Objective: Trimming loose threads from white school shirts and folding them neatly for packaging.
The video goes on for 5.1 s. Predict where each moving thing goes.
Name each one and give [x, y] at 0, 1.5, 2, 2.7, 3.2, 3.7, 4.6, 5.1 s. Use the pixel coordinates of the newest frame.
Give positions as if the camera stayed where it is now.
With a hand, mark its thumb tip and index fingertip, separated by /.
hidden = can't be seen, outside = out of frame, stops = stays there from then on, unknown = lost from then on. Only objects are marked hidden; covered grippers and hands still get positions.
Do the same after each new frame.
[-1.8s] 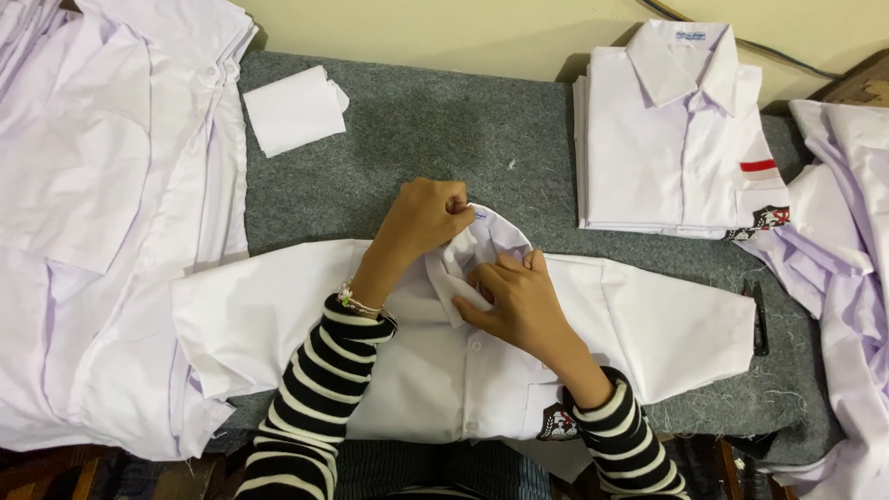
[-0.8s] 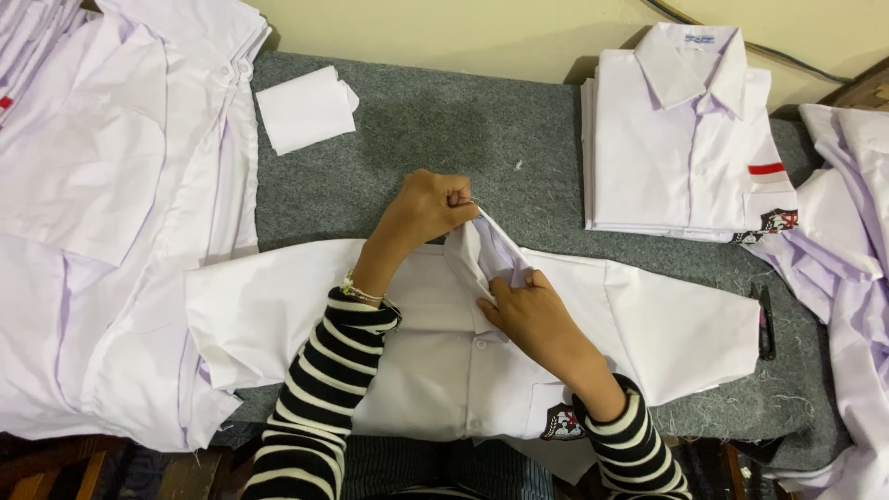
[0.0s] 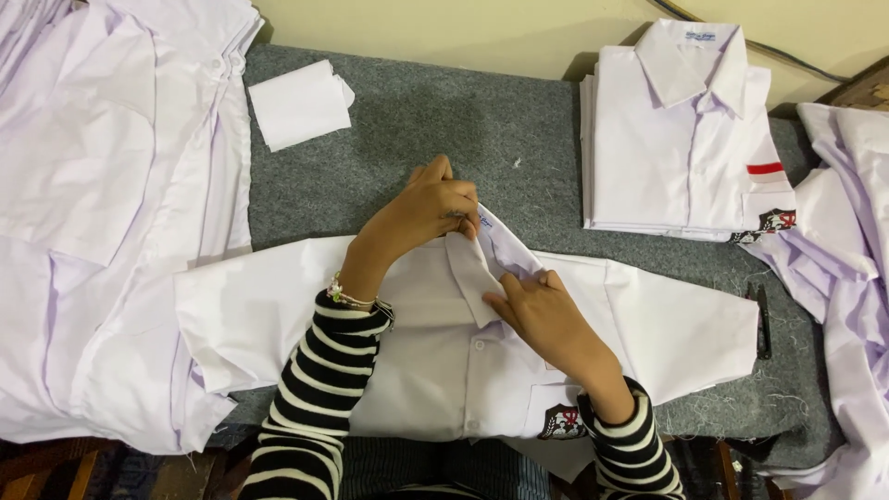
left hand: [479, 224]/[482, 229] [479, 208]/[491, 200] [482, 221]/[478, 223] [481, 213]/[478, 223] [467, 253]/[496, 238] [480, 230]/[499, 225] [445, 203]/[455, 204] [420, 234]/[437, 211]
right hand: [486, 300]/[507, 305] [478, 282]/[497, 287] [478, 284]/[504, 283] [508, 251]/[516, 255] [536, 241]/[540, 238] [534, 241]/[546, 229] [576, 219]/[569, 220] [551, 252]/[549, 243]

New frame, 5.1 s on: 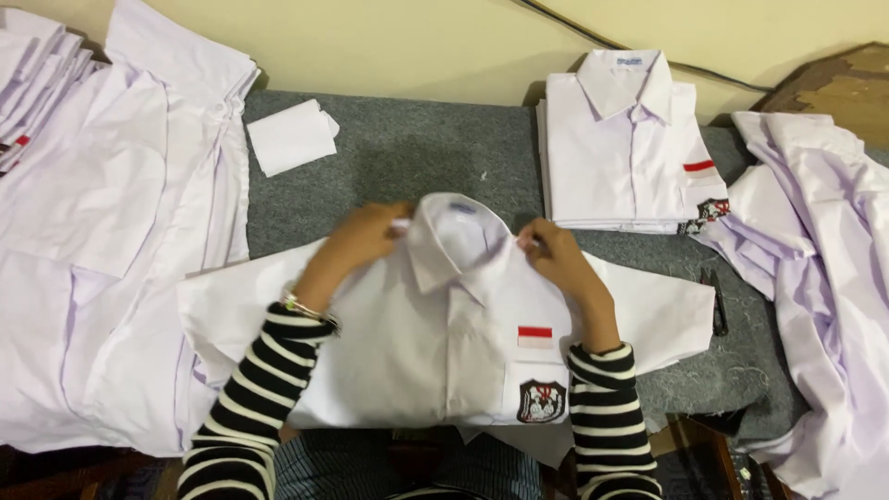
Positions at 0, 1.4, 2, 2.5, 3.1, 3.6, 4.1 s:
left hand: [401, 238]/[416, 217] [438, 207]/[438, 195] [503, 206]/[487, 219] [475, 170]/[484, 175] [426, 207]/[429, 207] [421, 209]/[425, 212] [419, 201]/[412, 210]
right hand: [521, 249]/[519, 242] [482, 190]/[475, 201] [496, 221]/[487, 207] [486, 226]/[491, 198] [431, 226]/[433, 205] [429, 219]/[441, 188] [501, 206]/[497, 196]

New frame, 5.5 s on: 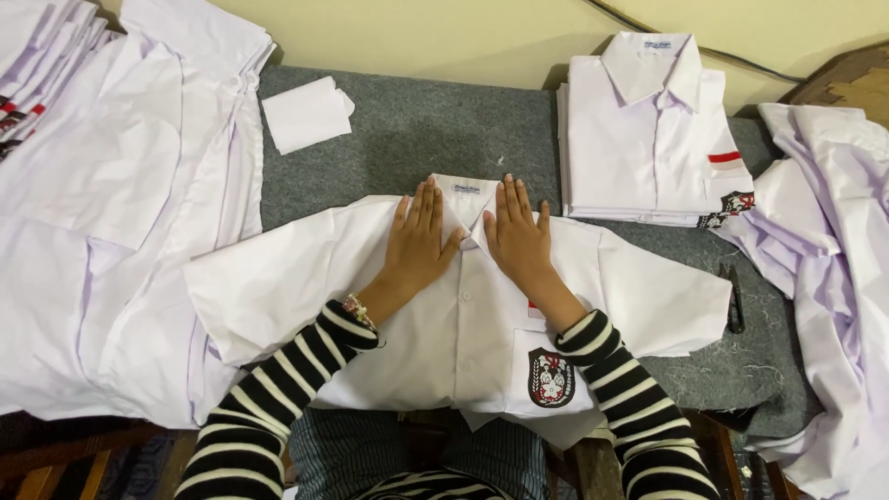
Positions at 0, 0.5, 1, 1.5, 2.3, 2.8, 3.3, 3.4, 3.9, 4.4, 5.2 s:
left hand: [462, 233]/[439, 190] [465, 215]/[442, 180] [466, 215]/[441, 181] [463, 217]/[440, 181] [462, 215]/[442, 177] [440, 198]/[437, 163] [435, 179]/[425, 196] [439, 175]/[432, 192] [440, 169]/[430, 193] [434, 175]/[443, 169] [443, 171]/[446, 174]
right hand: [484, 214]/[498, 187] [476, 210]/[494, 186] [476, 209]/[496, 186] [476, 209]/[496, 184] [477, 207]/[495, 184] [514, 191]/[506, 177] [515, 185]/[511, 197] [521, 182]/[514, 201] [527, 178]/[516, 194] [532, 179]/[515, 191] [534, 185]/[516, 191]

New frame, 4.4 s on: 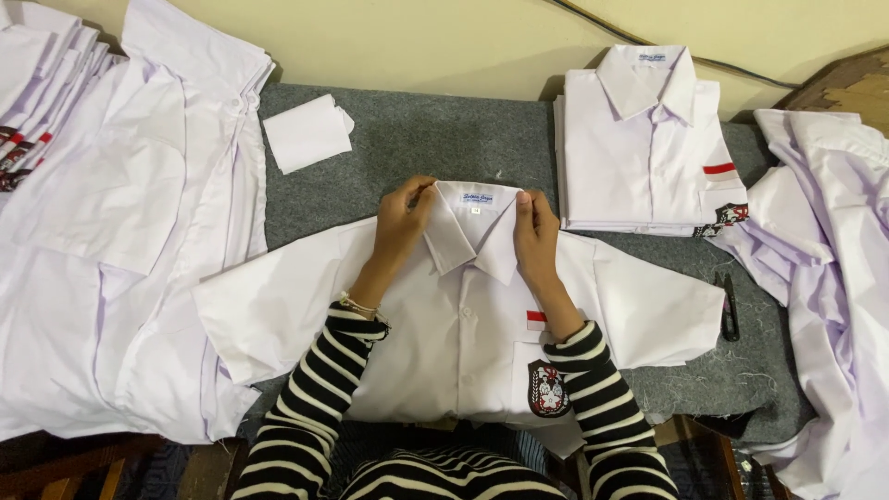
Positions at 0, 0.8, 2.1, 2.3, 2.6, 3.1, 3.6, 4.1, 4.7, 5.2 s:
left hand: [433, 192]/[442, 186] [442, 189]/[445, 191] [440, 190]/[442, 197] [435, 187]/[439, 192] [430, 203]/[417, 215] [439, 196]/[424, 191] [412, 175]/[387, 195] [382, 197]/[365, 188] [492, 230]/[504, 206] [584, 234]/[590, 207]
right hand: [528, 193]/[512, 204] [531, 199]/[514, 205] [528, 196]/[515, 213] [518, 192]/[510, 185] [510, 212]/[528, 228] [574, 243]/[595, 241] [591, 218]/[591, 202] [547, 258]/[546, 229] [536, 317]/[539, 279] [632, 358]/[648, 354]

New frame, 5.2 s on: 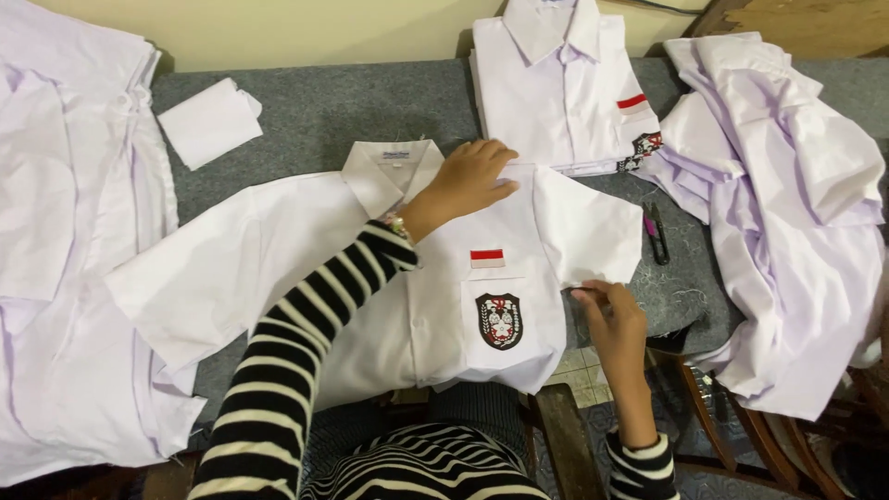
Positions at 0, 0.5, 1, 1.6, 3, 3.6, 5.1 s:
white short-sleeved school shirt: [413, 292] [409, 290] [408, 291] [366, 286] [347, 296] [456, 35] [402, 196]
left hand: [513, 185]/[515, 158] [573, 187]/[556, 172] [574, 192]/[571, 181] [315, 96]/[310, 90] [227, 231]/[242, 225] [265, 81]/[270, 76] [216, 362]/[214, 339]
right hand: [572, 295]/[586, 289] [549, 353]/[568, 357] [547, 364]/[555, 373] [454, 350]/[468, 321] [444, 353]/[452, 326] outside [624, 263]/[603, 221]

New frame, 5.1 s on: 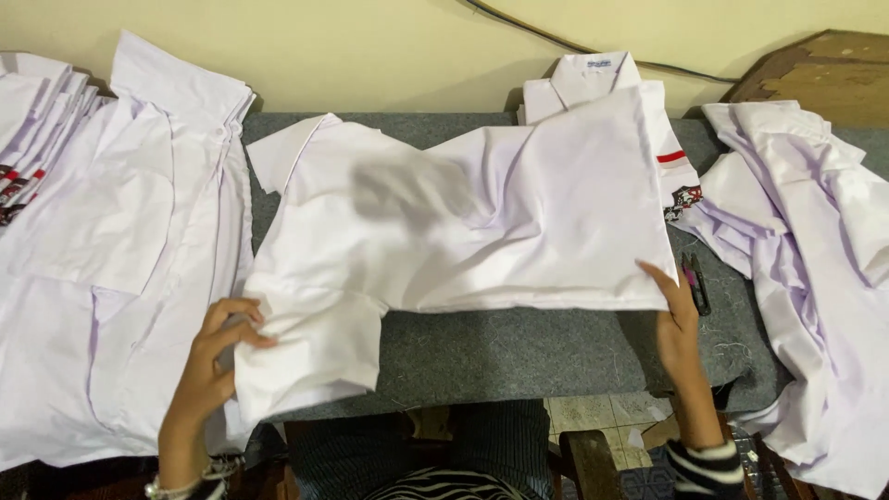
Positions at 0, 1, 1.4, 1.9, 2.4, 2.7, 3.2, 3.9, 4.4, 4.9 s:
white short-sleeved school shirt: [451, 229] [453, 272] [456, 268] [457, 278] [460, 279] [471, 278] [472, 271] [474, 248] [475, 260] [473, 262]
left hand: [271, 366]/[272, 344] [267, 368]/[250, 335] [276, 335]/[259, 345] [269, 364]/[255, 371] [300, 207]/[282, 191] [303, 124]/[286, 153] [312, 124]/[291, 143] [356, 116]/[325, 63] [358, 140]/[330, 100] [427, 174]/[415, 138]
right hand: [664, 308]/[643, 266] [649, 336]/[645, 322] [657, 342]/[655, 323] [671, 354]/[666, 333] [660, 202]/[665, 198] [628, 145]/[649, 187] [622, 143]/[640, 151] [665, 120]/[666, 115] [646, 121]/[659, 124] [641, 102]/[658, 139]

